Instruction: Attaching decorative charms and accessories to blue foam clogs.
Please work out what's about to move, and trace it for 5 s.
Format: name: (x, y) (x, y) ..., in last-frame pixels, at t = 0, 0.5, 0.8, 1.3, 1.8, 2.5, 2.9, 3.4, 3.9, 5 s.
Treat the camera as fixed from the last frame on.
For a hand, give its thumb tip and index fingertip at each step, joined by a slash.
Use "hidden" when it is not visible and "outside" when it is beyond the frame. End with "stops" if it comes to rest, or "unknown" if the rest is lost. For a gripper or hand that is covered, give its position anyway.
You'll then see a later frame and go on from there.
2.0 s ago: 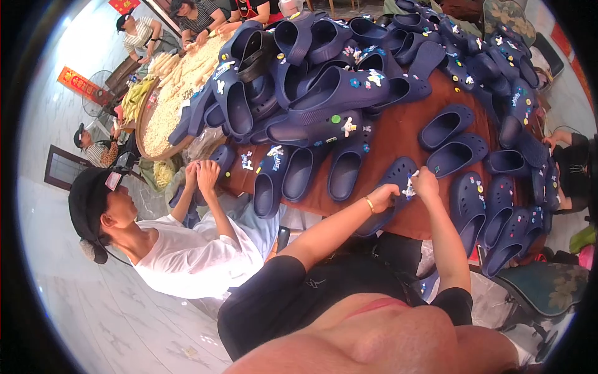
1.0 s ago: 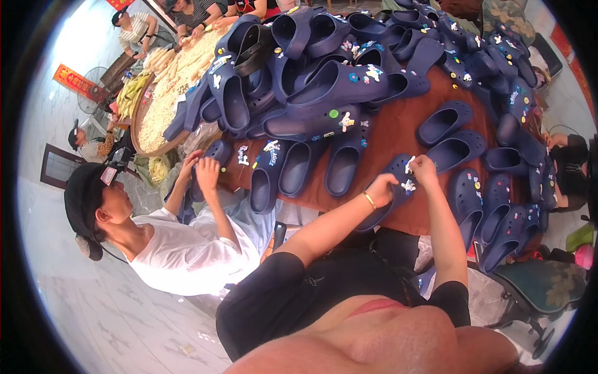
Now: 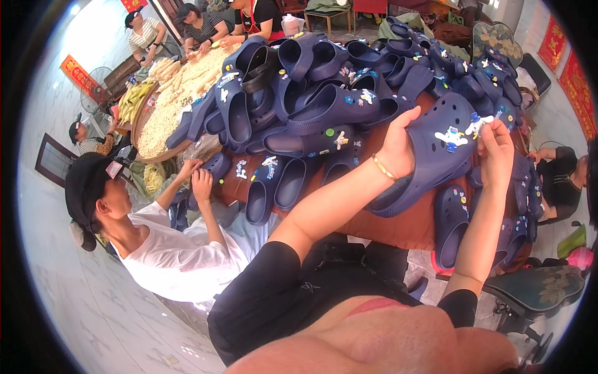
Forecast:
navy foam clog with white cartoon charms: (430, 157) (430, 162) (409, 173) (368, 194) (371, 196) (368, 197) (368, 194) (371, 198) stops
white and blue cartoon charm: (477, 124) (477, 131) (437, 156) (404, 186) (389, 187) (386, 188) (387, 188) (393, 183) (393, 186) (390, 181)
left hand: (417, 108)/(444, 118) (421, 116)/(446, 124) (409, 158)/(424, 154) (371, 183)/(380, 184) (375, 188)/(382, 187) (374, 191)/(380, 190) (375, 190)/(381, 189) (377, 195)/(383, 191) (381, 201)/(385, 198) (381, 191)/(390, 189)
right hand: (487, 124)/(484, 123) (485, 132)/(483, 131) (442, 156)/(440, 153) (406, 185)/(404, 187) (391, 184)/(394, 184) (389, 188)/(391, 183) (389, 189)/(392, 184) (394, 183)/(396, 180) stops

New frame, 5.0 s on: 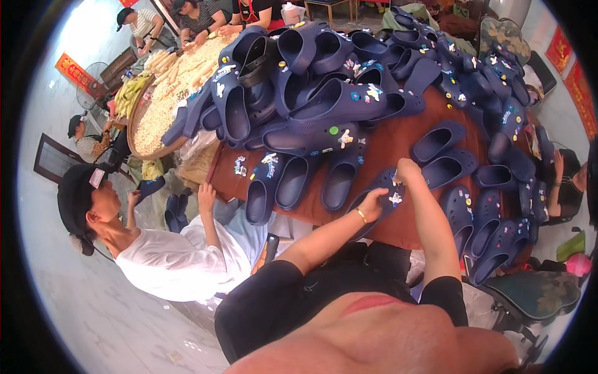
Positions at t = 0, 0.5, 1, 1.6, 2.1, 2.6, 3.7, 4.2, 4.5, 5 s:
white and blue cartoon charm: (395, 179) (402, 175) (399, 180) (397, 182) (393, 178) (399, 185) (410, 195) (408, 196) (411, 193) hidden
round yellow charm: hidden hidden hidden hidden hidden hidden (457, 148) (434, 154) (418, 167) (396, 190)
left hand: (386, 189)/(395, 187) (393, 192)/(401, 189) (388, 201)/(395, 198) (388, 204)/(396, 199) (384, 200)/(392, 197) (387, 203)/(394, 200) (395, 208)/(403, 203) stops
right hand: (398, 182)/(404, 176) (402, 178)/(408, 176) (398, 184)/(403, 184) (399, 185)/(403, 186) (398, 184)/(405, 183) (466, 198)/(470, 200) (461, 150)/(459, 150) (439, 154)/(439, 152) (415, 166)/(417, 169) (399, 190)/(401, 187)

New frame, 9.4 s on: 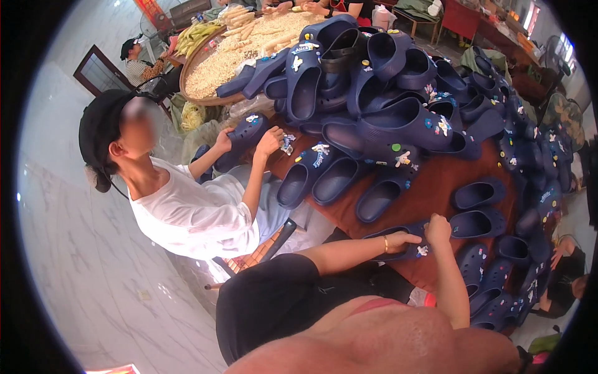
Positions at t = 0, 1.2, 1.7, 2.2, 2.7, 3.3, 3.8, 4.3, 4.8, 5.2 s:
navy foam clog with white cartoon charms: (400, 241) (401, 241) (398, 238) (402, 243) (401, 244) (406, 228) stops
round yellow charm: hidden (424, 230) (422, 230) (420, 230) (423, 225) (426, 219) (434, 222) stops
left hand: (421, 241)/(426, 239) (420, 243)/(423, 238) (417, 243)/(420, 237) (418, 243)/(420, 239) (423, 229)/(426, 231) (423, 220)/(425, 224) (416, 234)/(414, 235) (420, 234)/(415, 237) (417, 239)/(416, 243) (415, 246)/(403, 246)
right hand: (431, 227)/(435, 225) (425, 230)/(430, 229) (427, 227)/(428, 224) (423, 232)/(425, 231) (422, 233)/(431, 226) (479, 255)/(483, 255) (475, 273)/(481, 277) (447, 247)/(448, 245) (417, 247)/(426, 246) (417, 245)/(424, 246)

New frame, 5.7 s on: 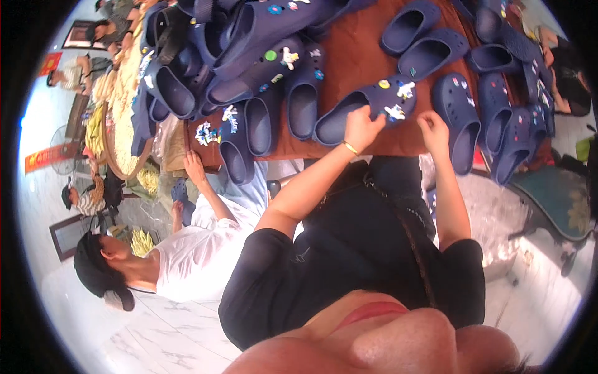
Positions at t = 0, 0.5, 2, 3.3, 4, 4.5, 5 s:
navy foam clog with white cartoon charms: (366, 110) outside outside stops
white and blue cartoon charm: (406, 90) outside hidden hidden hidden hidden hidden
navy foam clog with small pastel charms: (458, 120) (458, 120) (411, 134) (368, 111) (363, 111) (369, 113) (358, 99)
left hand: (384, 116)/(373, 116) outside (381, 110)/(370, 92) (358, 111)/(354, 88) (353, 110)/(348, 88) (348, 112)/(348, 91) (339, 101)/(343, 82)
right hand: (420, 120)/(422, 118) (413, 132)/(416, 129) (427, 137)/(436, 138) unknown

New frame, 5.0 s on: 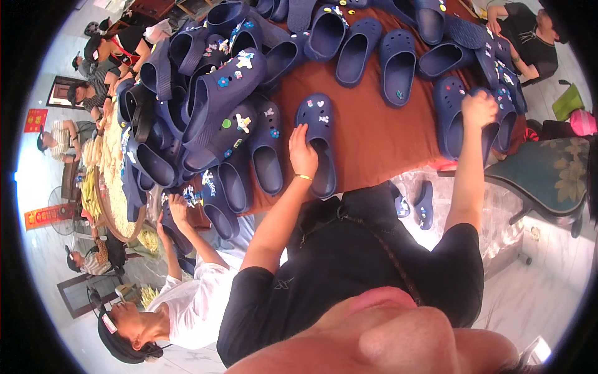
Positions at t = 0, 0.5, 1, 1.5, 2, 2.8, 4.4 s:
navy foam clog with white cartoon charms: (327, 33) (336, 32) (340, 31) (413, 130) (381, 138) (400, 124) (400, 119)
white and blue cartoon charm: hidden hidden hidden (398, 89) (359, 99) (393, 84) hidden
round yellow charm: hidden hidden hidden (397, 104) (359, 115) (389, 100) (392, 106)
navy foam clog with small pastel charms: (317, 144) (326, 142) (327, 142) (326, 140) (318, 143) (323, 145) (325, 158)
left hand: (304, 145)/(304, 127) (311, 147)/(310, 128) (317, 142)/(314, 124) (317, 135)/(315, 118) (307, 138)/(308, 122) (312, 142)/(311, 126) (312, 151)/(301, 146)
right hand: (467, 94)/(478, 92) (331, 47)/(344, 57) (346, 58)/(341, 58) (439, 156)/(440, 146) (417, 160)/(420, 153) (414, 104)/(423, 100) (305, 131)/(310, 127)

